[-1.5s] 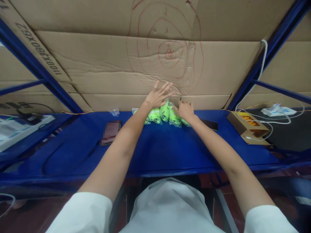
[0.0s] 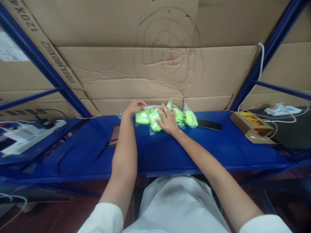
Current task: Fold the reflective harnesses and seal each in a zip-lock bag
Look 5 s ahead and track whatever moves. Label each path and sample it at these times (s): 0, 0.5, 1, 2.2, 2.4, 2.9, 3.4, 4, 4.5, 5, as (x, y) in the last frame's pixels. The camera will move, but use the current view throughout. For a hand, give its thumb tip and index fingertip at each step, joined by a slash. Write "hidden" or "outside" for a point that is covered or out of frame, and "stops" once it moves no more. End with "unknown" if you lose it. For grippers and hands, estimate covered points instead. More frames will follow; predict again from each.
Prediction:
zip-lock bag with neon reflective harness: (142, 117) (134, 105) (132, 95) (168, 97) (170, 93) (168, 111) (171, 123) (168, 119) (182, 114) (169, 116)
left hand: (146, 108)/(146, 107) (140, 100)/(144, 95) (136, 90)/(138, 86) (172, 110)/(175, 105) (173, 109)/(177, 103) (175, 112)/(175, 114) (175, 112)/(173, 115) (173, 110)/(172, 115) (183, 114)/(182, 116) (177, 126)/(174, 128)
right hand: (156, 119)/(157, 109) (154, 123)/(154, 112) (155, 121)/(156, 111) (179, 107)/(175, 114) (178, 108)/(176, 116) (180, 125)/(179, 123) (181, 129)/(177, 128) (182, 126)/(179, 125) (181, 118)/(181, 124) (178, 125)/(178, 130)

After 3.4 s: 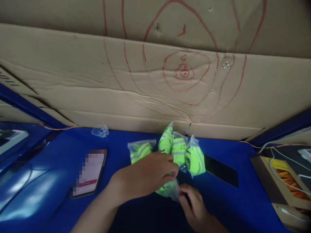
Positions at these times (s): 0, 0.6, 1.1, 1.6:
zip-lock bag with neon reflective harness: (167, 188) (162, 190) (186, 202) (163, 185)
left hand: (176, 178)/(172, 182) (173, 182)/(170, 189) (190, 185)/(186, 186) (175, 200)/(171, 204)
right hand: (181, 197)/(176, 195) (184, 197)/(179, 196) (185, 187)/(184, 186) (177, 205)/(177, 204)

